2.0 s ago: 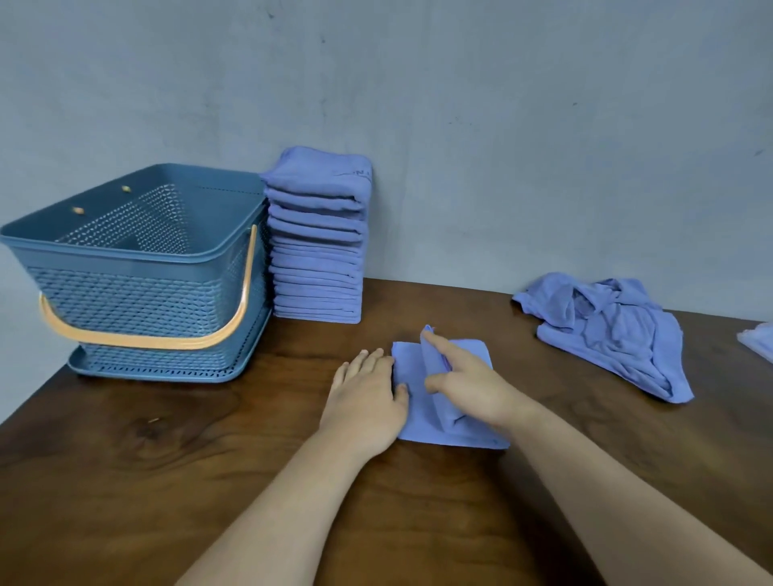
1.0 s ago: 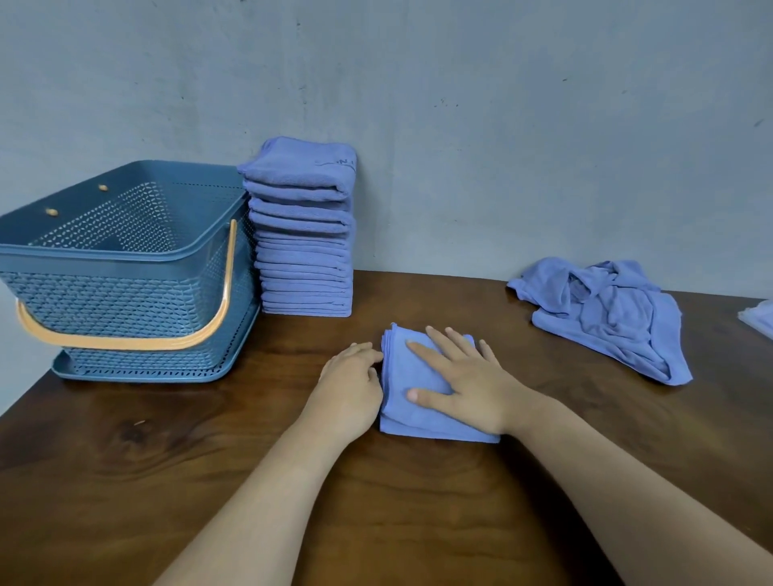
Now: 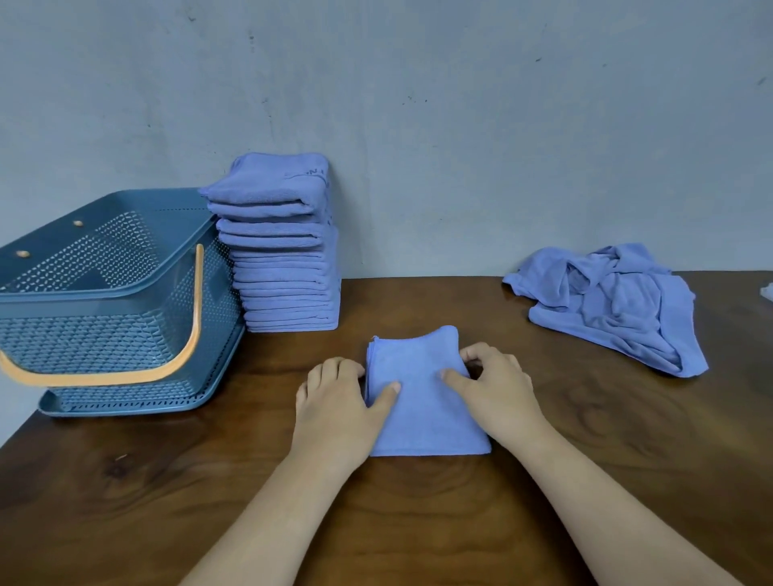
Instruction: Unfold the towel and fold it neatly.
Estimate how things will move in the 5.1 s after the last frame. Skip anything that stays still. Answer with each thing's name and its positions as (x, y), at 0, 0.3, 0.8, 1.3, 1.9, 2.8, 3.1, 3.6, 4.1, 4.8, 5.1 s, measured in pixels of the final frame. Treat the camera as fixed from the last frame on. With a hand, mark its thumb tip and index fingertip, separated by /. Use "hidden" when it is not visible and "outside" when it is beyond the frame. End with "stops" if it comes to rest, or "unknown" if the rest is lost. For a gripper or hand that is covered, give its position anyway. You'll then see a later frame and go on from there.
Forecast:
blue towel: (423, 396) (418, 383) (413, 382) (416, 386) (317, 264) (261, 165) (256, 170) (260, 171) (268, 168) stops
left hand: (394, 378)/(367, 367) (385, 347)/(365, 335) (364, 325)/(384, 321) (383, 339)/(383, 322) (244, 276)/(247, 251) (285, 299)/(292, 279) (295, 302)/(301, 284) (318, 317)/(318, 297) (382, 361)/(382, 335) (462, 374)/(463, 353) (456, 372)/(458, 352)
right hand: (444, 366)/(456, 368) (435, 357)/(446, 323) (441, 351)/(457, 313) (434, 360)/(437, 319) (356, 246)/(350, 176) (289, 169)/(294, 138) (274, 158)/(257, 158) (280, 163)/(246, 153) (472, 291)/(452, 272) (602, 266)/(611, 264) (620, 249)/(617, 258)

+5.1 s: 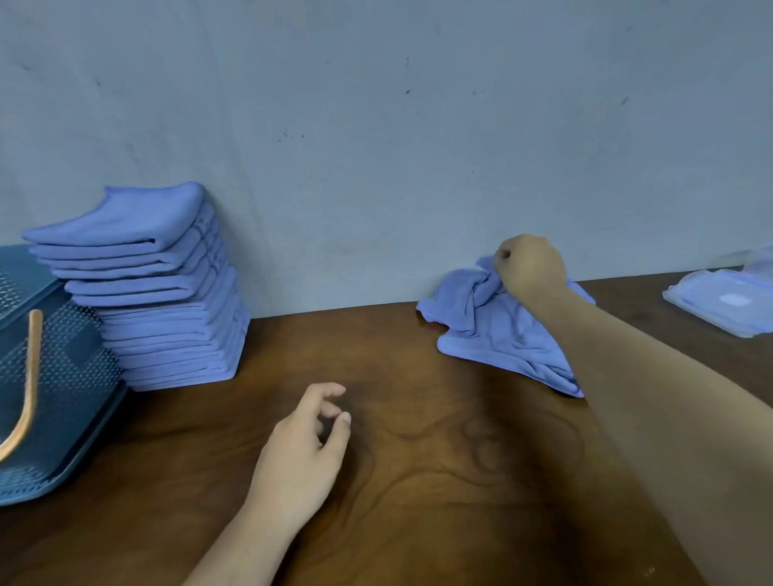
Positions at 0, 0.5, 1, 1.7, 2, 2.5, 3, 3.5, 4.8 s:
blue Yoga Fitness towel: (513, 296) (340, 303) (307, 395) (372, 447) (381, 456) (379, 455) (410, 496) (388, 443) (412, 476)
heap of crumpled blue towels: (498, 326) (498, 326) (498, 326) (531, 335) (530, 336) (542, 334) stops
left hand: (345, 418)/(345, 396) (244, 384)/(258, 361) (308, 410)/(296, 388) (361, 448)/(367, 458) (371, 460)/(375, 472) (334, 433)/(308, 412) (322, 410)/(321, 406) (291, 397)/(279, 379) (344, 454)/(369, 414)
right hand: (516, 268)/(513, 278) (402, 166)/(390, 142) (344, 419)/(346, 380) (446, 345)/(457, 327) (432, 350)/(428, 334) (406, 352)/(403, 346) (351, 436)/(380, 424) (382, 349)/(389, 338) (400, 366)/(410, 338)

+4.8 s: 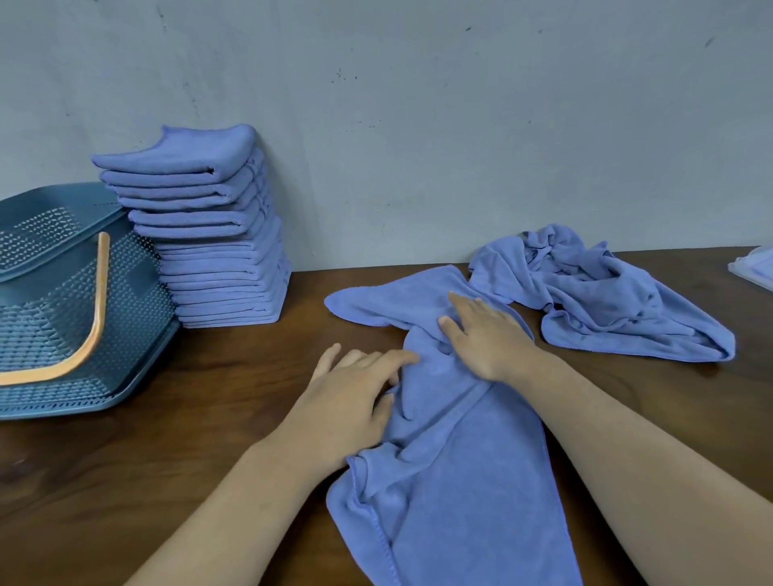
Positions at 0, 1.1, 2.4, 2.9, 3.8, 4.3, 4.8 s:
blue Yoga Fitness towel: (453, 423) (431, 422) (421, 415) (419, 427) (435, 446) (435, 515) (422, 464)
left hand: (388, 392)/(415, 356) (347, 355)/(348, 342) (350, 358)/(341, 346) (332, 380)/(345, 373) (276, 536)/(291, 511) (258, 562)/(270, 532) (238, 423)/(258, 418)
right hand: (443, 318)/(452, 294) (414, 334)/(404, 317) (417, 331)/(428, 307) (468, 344)/(459, 334) (648, 563)/(628, 560) (640, 553)/(614, 540) (564, 391)/(535, 394)

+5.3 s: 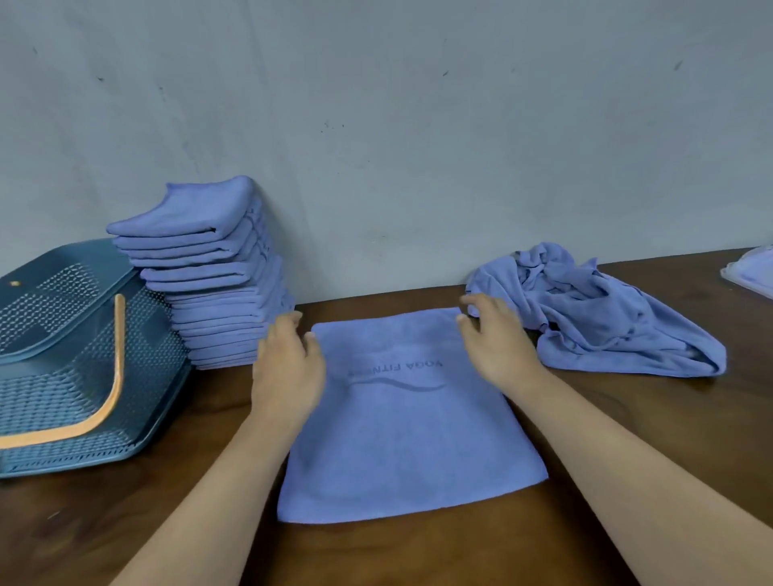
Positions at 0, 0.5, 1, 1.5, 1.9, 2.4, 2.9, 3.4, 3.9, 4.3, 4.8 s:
blue Yoga Fitness towel: (401, 417) (411, 460) (415, 485) (416, 490) (421, 502) (417, 500) (414, 490) (411, 481) (412, 481) (410, 470) (409, 477)
left hand: (308, 333)/(300, 317) (391, 414)/(379, 370) (363, 413)/(360, 375) (312, 399)/(300, 368) (308, 443)/(318, 438) (292, 437)/(281, 446) (286, 391)/(286, 378) (307, 407)/(316, 386) (309, 412)/(313, 385) (313, 403)/(311, 374) (318, 402)/(310, 366)
right hand: (461, 315)/(462, 301) (417, 410)/(412, 367) (434, 413)/(420, 374) (481, 382)/(477, 352) (500, 413)/(487, 401) (501, 411)/(507, 414) (481, 357)/(480, 341) (488, 374)/(475, 353) (487, 378)/(474, 359) (484, 377)/(479, 354) (418, 435)/(402, 393)

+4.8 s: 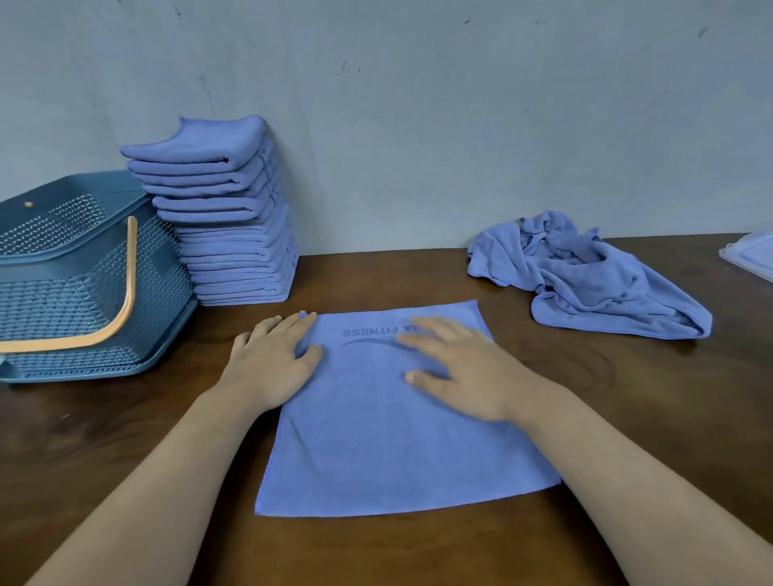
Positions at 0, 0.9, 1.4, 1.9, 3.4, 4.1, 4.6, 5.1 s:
blue Yoga Fitness towel: (399, 411) (401, 408) (404, 404) (404, 410) (410, 396) (410, 378) (407, 349) (405, 351)
left hand: (317, 338)/(312, 307) (363, 353)/(352, 314) (339, 346)/(331, 312) (359, 463)/(348, 386) (351, 487)/(360, 473) (274, 405)/(276, 376) (312, 310)/(316, 295) (316, 321)/(327, 315)
right hand: (411, 370)/(398, 334) (428, 353)/(434, 312) (423, 357)/(425, 316) (455, 469)/(459, 388) (525, 479)/(504, 454) (543, 380)/(528, 367) (484, 311)/(486, 297) (496, 323)/(483, 314)

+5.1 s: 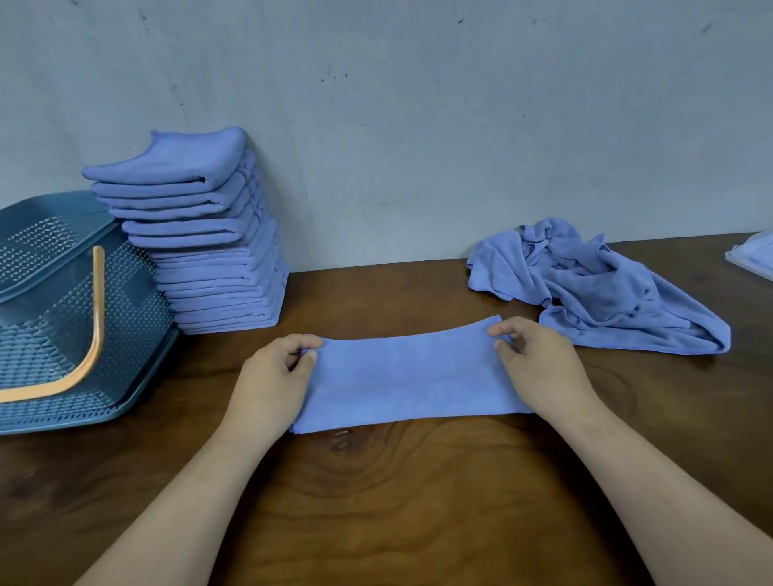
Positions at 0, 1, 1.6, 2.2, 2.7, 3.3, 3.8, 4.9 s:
blue Yoga Fitness towel: (408, 378) (406, 378) (407, 378) (412, 377) (423, 376) (422, 374) (378, 376) (348, 388)
left hand: (309, 350)/(322, 342) (385, 391)/(377, 343) (362, 376)/(342, 333) (326, 326)/(335, 329) (434, 379)/(433, 342) (380, 387)/(373, 342) (312, 362)/(309, 335) (280, 365)/(297, 354)
right hand: (504, 343)/(489, 334) (420, 389)/(423, 340) (449, 367)/(465, 329) (478, 347)/(495, 348) (497, 355)/(492, 331) (502, 360)/(493, 317) (410, 341)/(392, 280) (296, 372)/(305, 314)

